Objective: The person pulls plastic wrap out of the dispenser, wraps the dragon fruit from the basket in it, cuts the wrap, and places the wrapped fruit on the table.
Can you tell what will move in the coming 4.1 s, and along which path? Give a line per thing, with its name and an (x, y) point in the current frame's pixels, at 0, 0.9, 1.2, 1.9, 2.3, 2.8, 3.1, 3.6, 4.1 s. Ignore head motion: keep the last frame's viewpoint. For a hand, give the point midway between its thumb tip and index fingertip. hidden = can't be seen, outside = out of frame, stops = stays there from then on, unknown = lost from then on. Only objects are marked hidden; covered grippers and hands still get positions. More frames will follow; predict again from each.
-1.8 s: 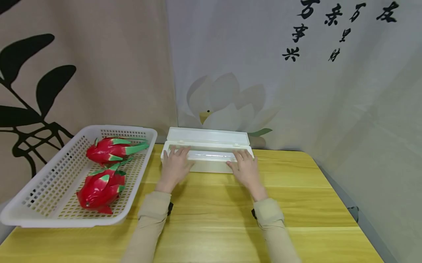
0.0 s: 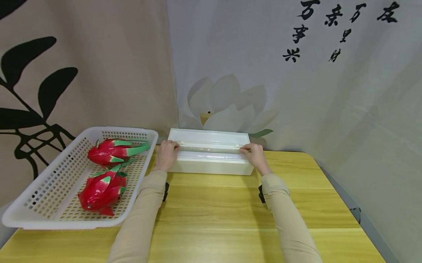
clear plastic wrap sheet: (210, 152) (211, 148) (211, 146) (211, 143) (211, 141) (212, 139) (212, 137) (212, 134) (213, 133)
left hand: (177, 148) (175, 139) (175, 136) (174, 129) (174, 125) (173, 121) (173, 118) (172, 113) (172, 109)
right hand: (236, 150) (239, 141) (240, 137) (242, 132) (243, 127) (245, 123) (246, 121) (247, 116) (249, 112)

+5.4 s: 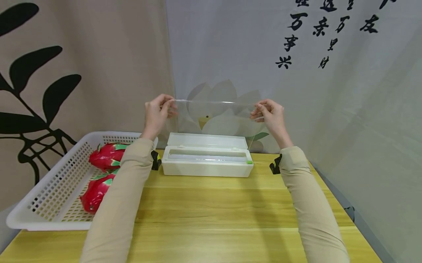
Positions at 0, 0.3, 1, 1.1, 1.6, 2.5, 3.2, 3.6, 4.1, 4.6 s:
clear plastic wrap sheet: (212, 129) (213, 127) (213, 123) (213, 123) (213, 120) (214, 116) (215, 114) (215, 115) (213, 135) (212, 179)
left hand: (171, 100) (171, 97) (171, 90) (170, 89) (169, 85) (168, 77) (168, 73) (166, 74) (159, 119) (152, 198)
right hand: (251, 105) (253, 102) (256, 97) (257, 96) (258, 93) (263, 85) (267, 82) (270, 83) (279, 125) (280, 192)

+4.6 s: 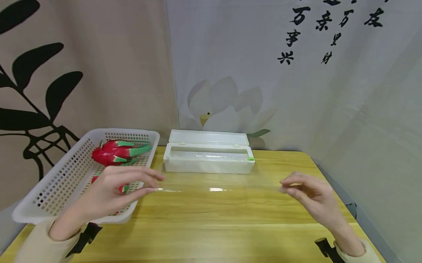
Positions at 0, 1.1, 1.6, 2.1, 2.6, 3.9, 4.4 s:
clear plastic wrap sheet: (213, 175) (210, 210) stops
left hand: (153, 192) outside outside outside outside (150, 213) (117, 179)
right hand: (280, 187) (259, 262) outside outside (259, 255) (249, 248) (249, 249)

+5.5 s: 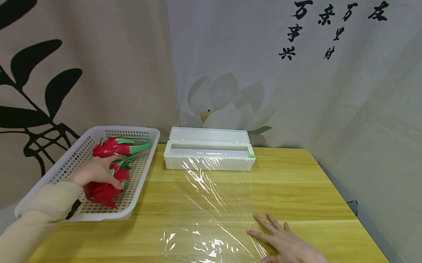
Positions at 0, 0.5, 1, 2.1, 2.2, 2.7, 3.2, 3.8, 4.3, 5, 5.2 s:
red dragon fruit with green tips: (107, 183) (109, 171) (128, 161) (193, 174) (197, 180) (209, 196) (214, 205) (213, 204) (212, 202) stops
left hand: (118, 173) (120, 163) (138, 157) (191, 179) (197, 184) (210, 201) (214, 210) (215, 209) (201, 211) (177, 240) (173, 252)

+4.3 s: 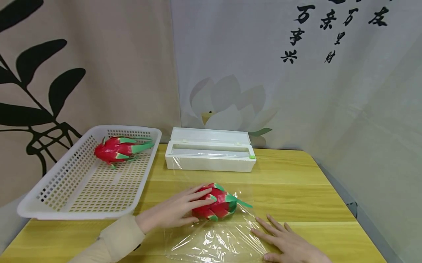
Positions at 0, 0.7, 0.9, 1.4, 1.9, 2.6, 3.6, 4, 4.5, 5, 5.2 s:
clear plastic wrap sheet: (213, 214) (213, 214) (213, 214) (214, 211) (214, 204) (213, 194) (211, 194) (211, 194) (212, 192) (212, 190) (213, 187)
red dragon fruit with green tips: (213, 202) (211, 202) (211, 202) (211, 202) (211, 202) (211, 202) (211, 202) (211, 202) (212, 201) (213, 196) (212, 194)
left hand: (202, 211) (179, 240) (174, 251) (174, 250) (175, 229) (179, 205) (179, 203) (183, 218) (188, 200) (190, 188) (189, 182)
right hand: (252, 242) (251, 247) (251, 250) (251, 245) (250, 232) (246, 196) (235, 196) (233, 198) (229, 204) (228, 200) (226, 196)

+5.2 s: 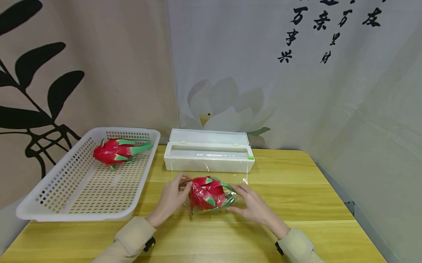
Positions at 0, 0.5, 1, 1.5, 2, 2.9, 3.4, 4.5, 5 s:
clear plastic wrap sheet: (211, 187) (210, 183) (209, 180) (210, 176) (211, 174) (210, 177) (209, 182) (208, 192) (208, 192)
red dragon fruit with green tips: (211, 194) (209, 188) (209, 184) (210, 177) (211, 175) (209, 180) (207, 186) (207, 197) (207, 197)
left hand: (188, 183) (187, 176) (187, 170) (189, 162) (191, 162) (190, 162) (194, 165) (205, 164) (225, 154)
right hand: (225, 196) (221, 192) (219, 182) (220, 177) (222, 178) (225, 173) (223, 180) (232, 172) (241, 156)

